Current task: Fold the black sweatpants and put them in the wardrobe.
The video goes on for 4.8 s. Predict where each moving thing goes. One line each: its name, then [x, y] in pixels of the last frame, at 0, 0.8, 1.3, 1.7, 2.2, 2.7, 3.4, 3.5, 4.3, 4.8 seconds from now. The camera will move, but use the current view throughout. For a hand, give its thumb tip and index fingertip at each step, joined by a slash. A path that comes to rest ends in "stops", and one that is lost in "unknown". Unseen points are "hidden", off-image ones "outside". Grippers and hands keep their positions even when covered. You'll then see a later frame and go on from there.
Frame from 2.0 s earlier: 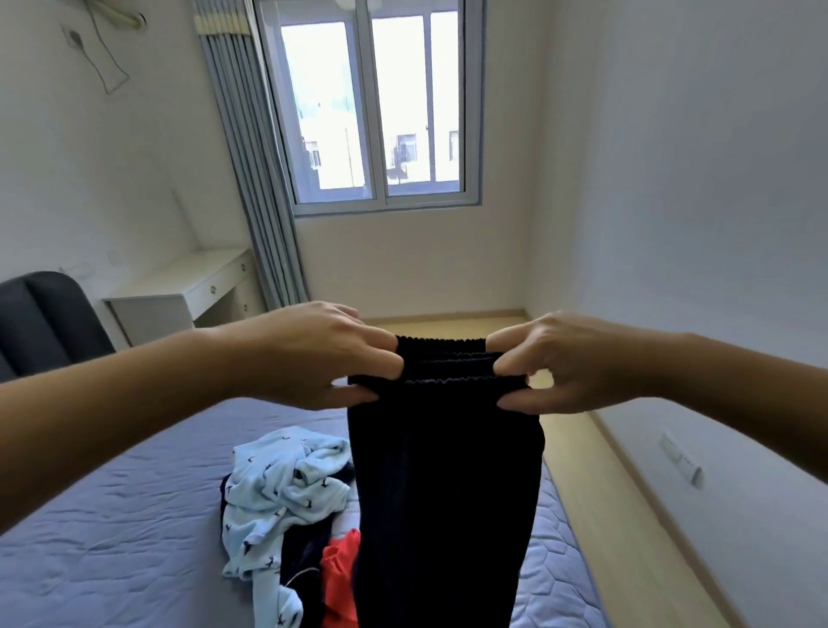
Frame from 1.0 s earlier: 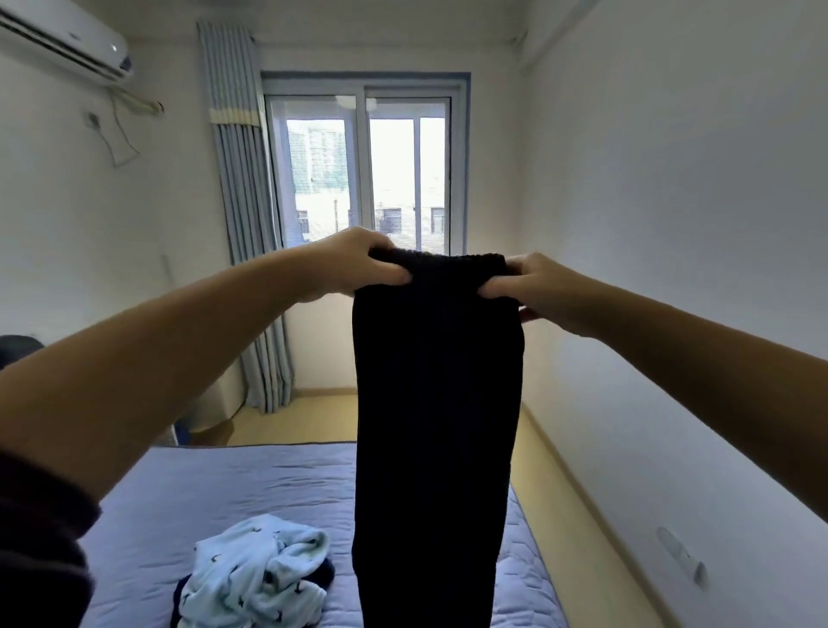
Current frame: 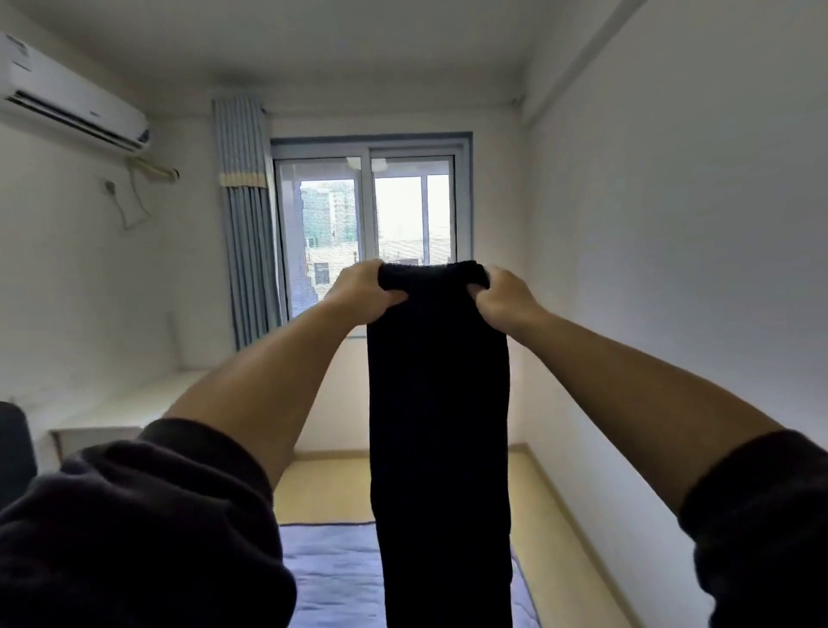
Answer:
black sweatpants with white side stripes: [440, 473] outside outside outside outside outside outside outside outside outside
left hand: [405, 293]/[393, 281] outside outside outside outside outside outside outside outside outside
right hand: [471, 282]/[471, 280] outside outside outside outside outside outside outside outside outside

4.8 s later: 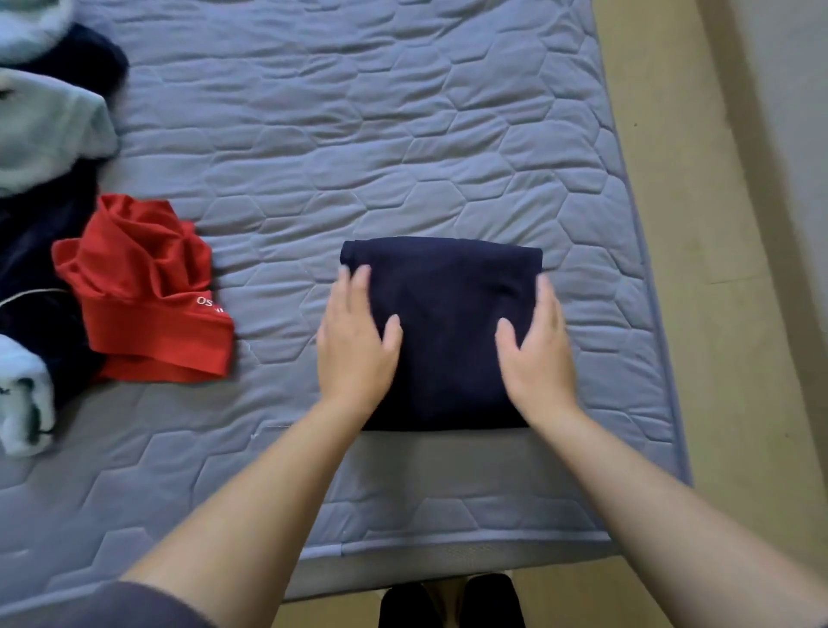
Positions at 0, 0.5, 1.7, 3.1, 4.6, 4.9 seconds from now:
black sweatpants with white side stripes: [444, 334] [439, 327] [448, 372] hidden hidden hidden
left hand: [392, 319]/[361, 270] [391, 282]/[365, 234] [397, 364]/[390, 379] unknown
right hand: [504, 322]/[536, 282] [482, 288]/[508, 238] [496, 361]/[487, 367] unknown

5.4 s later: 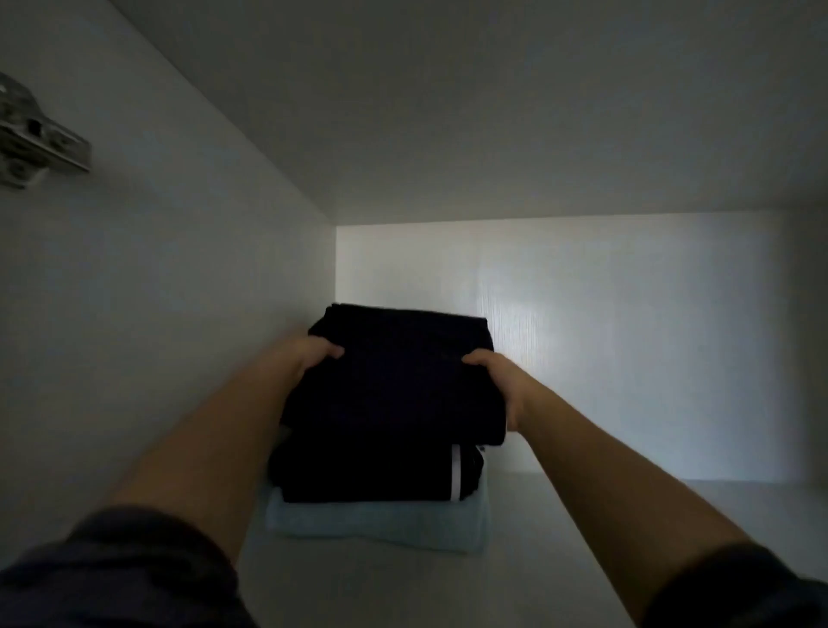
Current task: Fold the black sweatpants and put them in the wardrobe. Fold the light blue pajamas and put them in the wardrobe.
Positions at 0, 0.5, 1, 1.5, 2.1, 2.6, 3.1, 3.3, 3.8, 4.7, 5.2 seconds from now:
black sweatpants with white side stripes: [399, 375] [403, 420] [402, 424] [352, 454] hidden hidden hidden hidden hidden hidden hidden
left hand: [345, 357]/[332, 357] [381, 386]/[375, 362] [383, 387]/[379, 375] [580, 386]/[564, 339] unknown
right hand: [457, 368]/[450, 382] [428, 386]/[440, 349] [446, 420]/[449, 405] [818, 571]/[696, 448] unknown

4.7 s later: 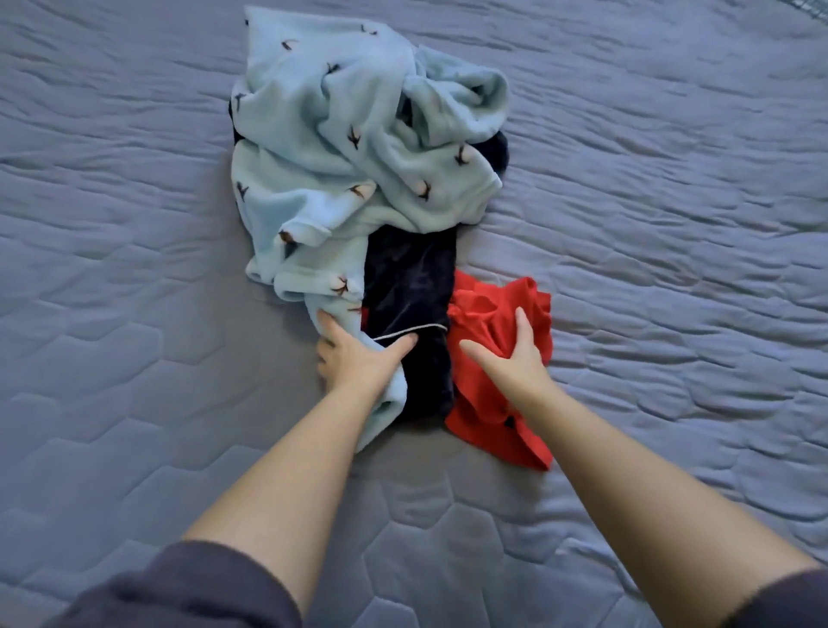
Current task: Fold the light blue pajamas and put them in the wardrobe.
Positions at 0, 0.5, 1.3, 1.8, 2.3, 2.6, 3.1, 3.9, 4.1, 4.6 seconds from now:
light blue patterned pajama top: [362, 155] [293, 147] [268, 169] [249, 132] hidden hidden hidden hidden hidden hidden
red garment: [498, 356] [248, 355] [236, 389] stops
left hand: [408, 337]/[321, 313] [91, 300]/[90, 252] [195, 253]/[197, 253] outside unknown
right hand: [461, 343]/[518, 306] [240, 364]/[273, 313] [291, 280]/[304, 266] [347, 125]/[347, 134] unknown

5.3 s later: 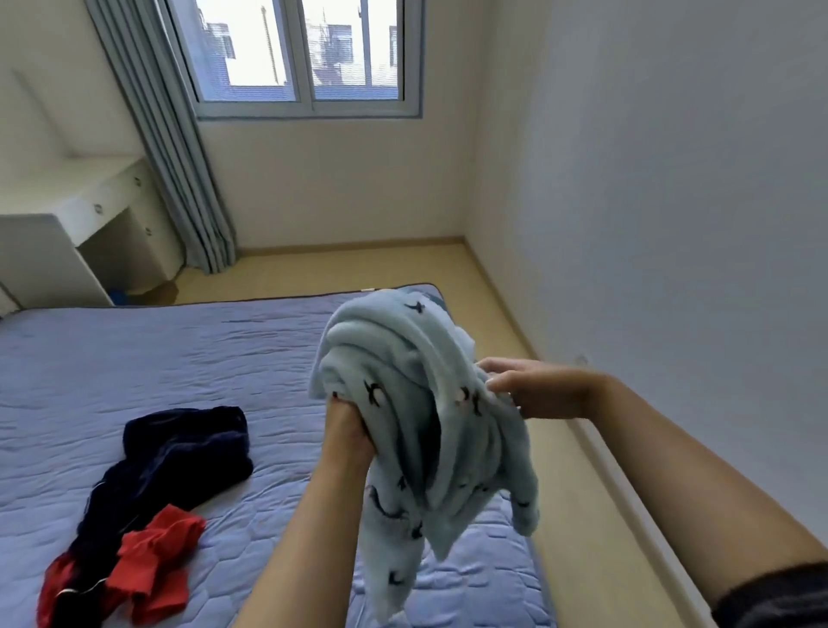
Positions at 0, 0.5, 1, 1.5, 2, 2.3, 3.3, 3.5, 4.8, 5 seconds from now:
light blue patterned pajama top: [420, 421] [357, 430] [358, 479] [385, 447] [334, 469] [329, 470] [300, 466] [297, 485] [350, 470] [357, 496]
left hand: [354, 357]/[380, 361] [325, 378]/[336, 339] [324, 380]/[321, 374] [314, 353]/[309, 345] [301, 330]/[319, 315] [232, 416]/[257, 364] [163, 359]/[191, 331] [53, 333]/[93, 324] [258, 316]/[260, 323] [297, 363]/[294, 351]
right hand: [480, 397]/[455, 383] [395, 339]/[397, 350] [375, 360]/[361, 376] [466, 367]/[465, 370] [384, 415]/[377, 414] [363, 350]/[359, 334] [361, 349]/[380, 323] [344, 320]/[351, 310] [401, 309]/[403, 311] [383, 357]/[383, 343]

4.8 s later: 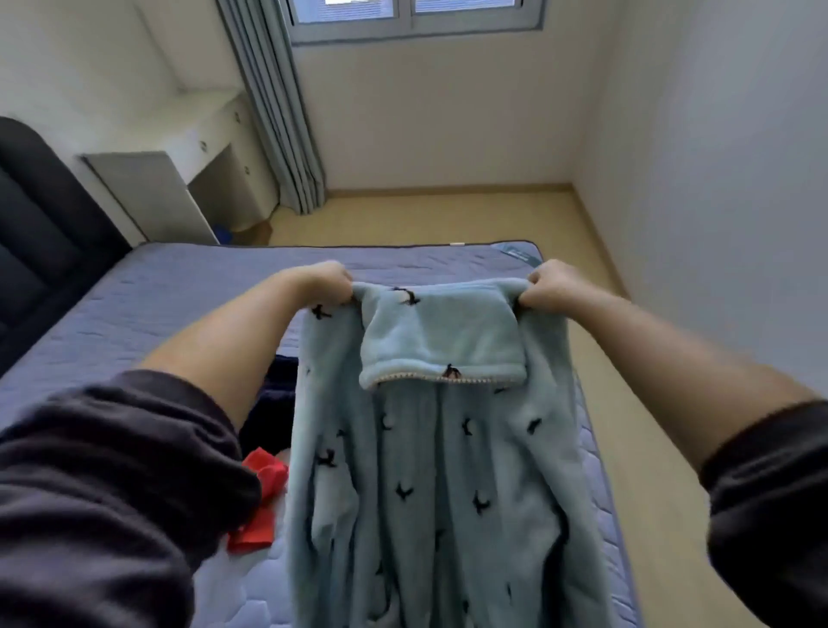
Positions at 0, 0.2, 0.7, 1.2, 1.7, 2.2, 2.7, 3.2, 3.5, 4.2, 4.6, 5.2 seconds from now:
light blue patterned pajama top: [437, 473] [438, 488] [436, 502] [432, 491] [428, 489] [435, 504] [449, 505] [383, 483] [377, 472] [408, 491] [413, 495] [397, 504]
left hand: [349, 299]/[351, 305] [387, 346]/[384, 329] [372, 609]/[371, 590] [336, 606]/[339, 601] outside outside [329, 557]/[312, 551] [198, 398]/[203, 389] [206, 418]/[196, 401] [351, 576]/[348, 575] [308, 616]/[300, 617] outside
right hand: [525, 303]/[529, 306] [487, 349]/[486, 330] [470, 598]/[472, 583] outside [498, 626]/[495, 616] outside/[534, 623] [399, 567]/[397, 546] [308, 482]/[319, 459] [308, 467]/[315, 446] [388, 514]/[412, 498] [380, 516]/[386, 493] [357, 486]/[363, 483]

